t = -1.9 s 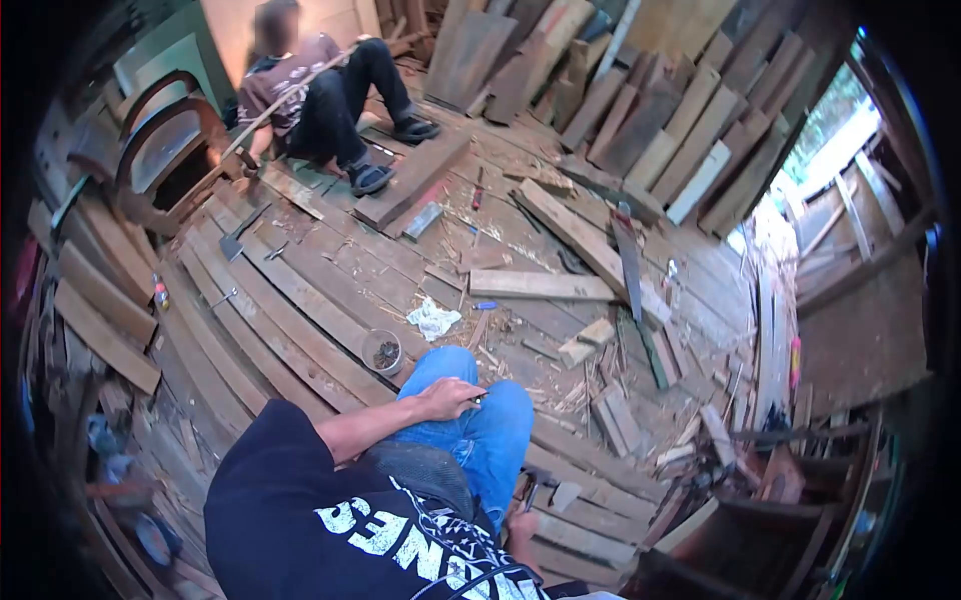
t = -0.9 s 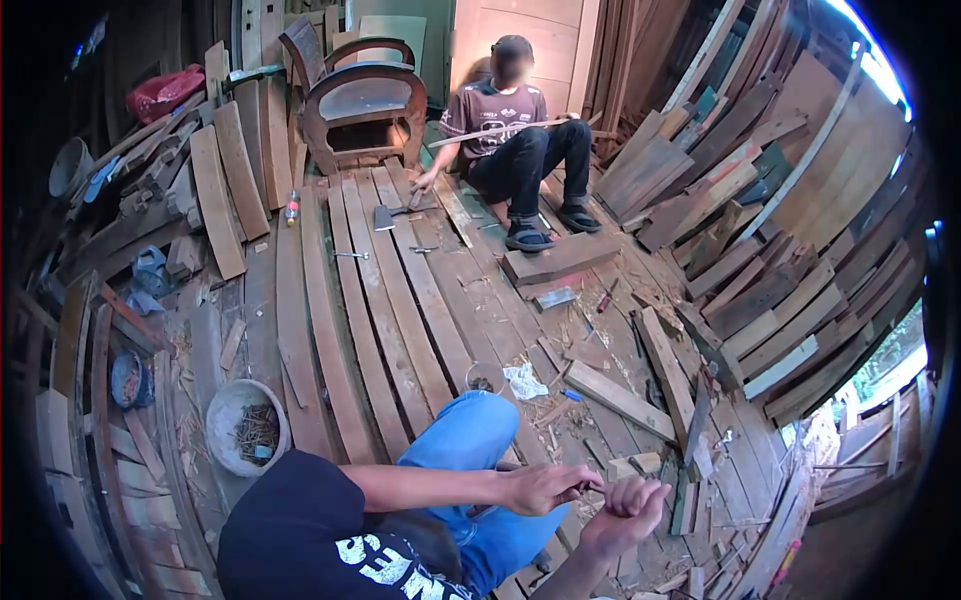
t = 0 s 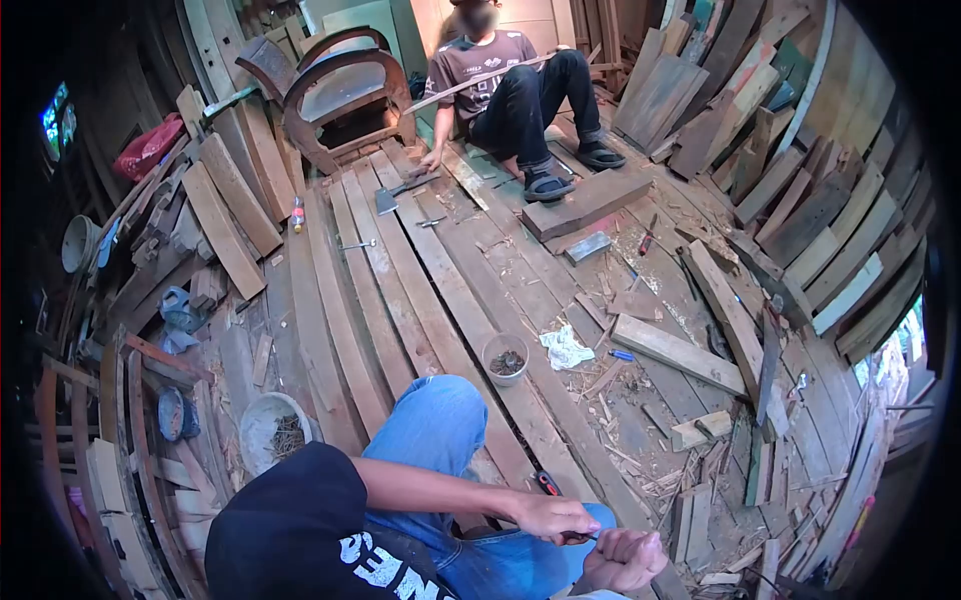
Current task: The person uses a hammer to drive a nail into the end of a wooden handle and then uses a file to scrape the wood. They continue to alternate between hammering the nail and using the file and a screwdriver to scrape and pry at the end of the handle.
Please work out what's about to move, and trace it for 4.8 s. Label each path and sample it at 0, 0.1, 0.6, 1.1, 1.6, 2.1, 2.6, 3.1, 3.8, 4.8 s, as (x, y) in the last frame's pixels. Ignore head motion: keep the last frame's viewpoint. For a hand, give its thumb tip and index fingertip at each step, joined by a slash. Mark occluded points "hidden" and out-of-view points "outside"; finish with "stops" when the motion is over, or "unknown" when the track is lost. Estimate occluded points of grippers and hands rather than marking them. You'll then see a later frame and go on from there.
wooden handle with a long nail in its end: (559, 534) (564, 530) (619, 525) (617, 541) (622, 505) (622, 431) (563, 379) (559, 404) (574, 398) (565, 410)
left hand: (596, 528)/(566, 542) (601, 528)/(579, 536) (633, 559)/(635, 536) (623, 577)/(616, 555) (633, 537)/(633, 524) (669, 460)/(662, 453) (605, 409)/(607, 396) (573, 427)/(562, 418) (588, 423)/(582, 415) (590, 422)/(562, 420)
right hand: (658, 539)/(627, 567) (668, 534)/(641, 558) (673, 576)/(687, 566) (627, 578)/(644, 576) (639, 548)/(653, 554) (688, 437)/(696, 470) (636, 384)/(650, 409) (611, 417)/(625, 438) (629, 422)/(640, 436) (596, 518)/(609, 532)

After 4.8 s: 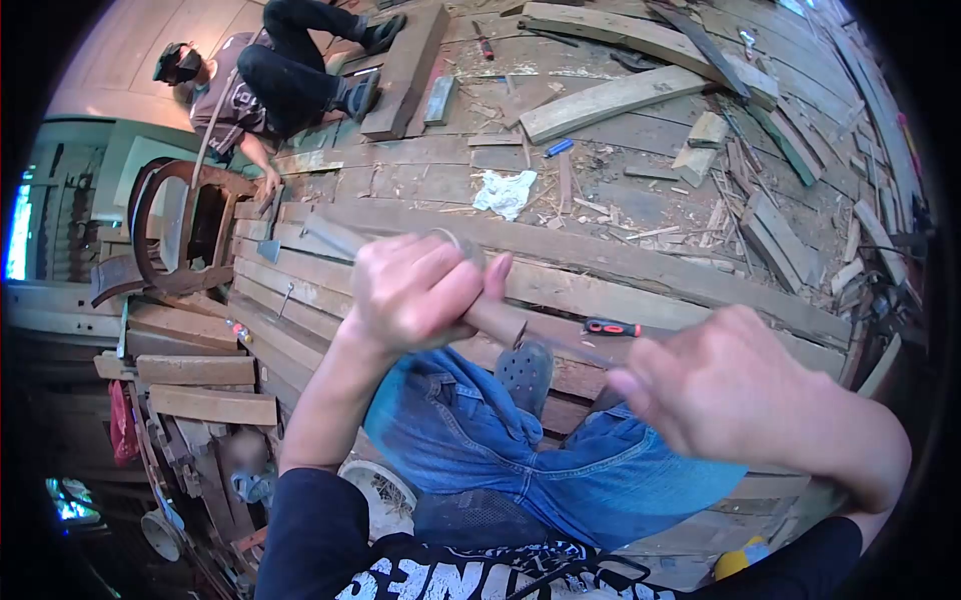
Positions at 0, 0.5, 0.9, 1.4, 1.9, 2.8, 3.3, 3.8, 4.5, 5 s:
claw hammer with black grip: (695, 367) (695, 367) (695, 367) (697, 373) (698, 377) (753, 316) (734, 207) (695, 188) (768, 247) (791, 267)
wooden handle with a long nail in its end: (417, 280) (428, 321) (429, 321) (432, 283) (464, 288) (463, 278) (476, 263) (485, 228) (498, 230) (483, 192)
left hand: (495, 255)/(448, 290) (493, 312)/(451, 340) (492, 311)/(451, 335) (477, 299)/(469, 288) (501, 295)/(480, 293) (540, 311)/(497, 281) (551, 306)/(510, 272) (562, 263)/(519, 236) (580, 284)/(541, 253) (589, 268)/(527, 212)
right hand: (623, 389)/(670, 384) (611, 438)/(649, 427) (612, 443)/(648, 436) (623, 349)/(660, 336) (679, 393)/(703, 387) (744, 316)/(743, 316) (742, 238)/(745, 222) (707, 214)/(716, 193) (781, 277)/(802, 267) (811, 288)/(833, 315)

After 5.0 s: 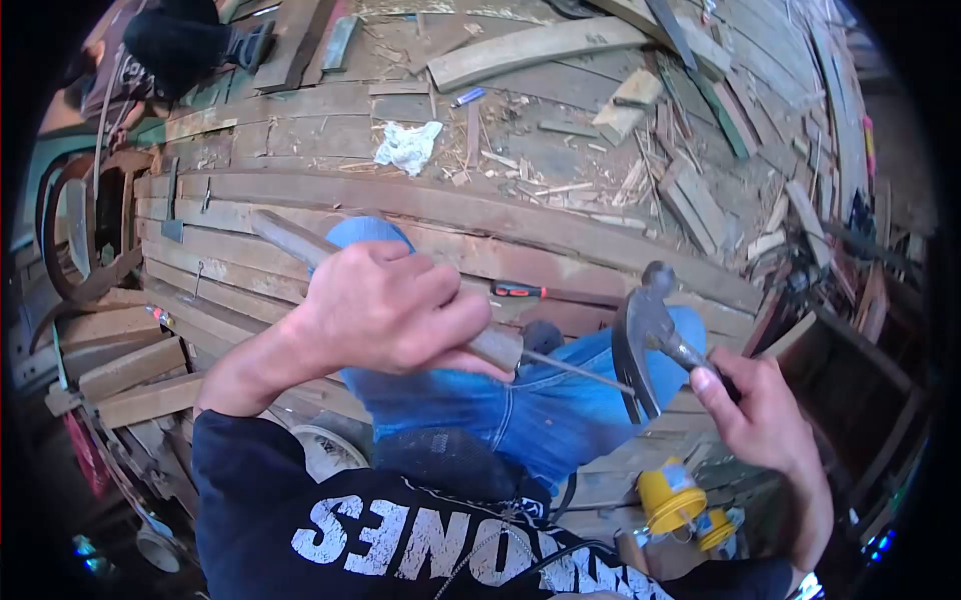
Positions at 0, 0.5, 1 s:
claw hammer with black grip: (686, 355) (712, 311) (784, 450)
wooden handle with a long nail in its end: (390, 292) (421, 303) (474, 333)
left hand: (494, 367)/(436, 320) (497, 367)/(433, 318) (486, 387)/(438, 358)
right hand: (699, 378)/(715, 396) (717, 343)/(739, 354) (755, 458)/(782, 437)

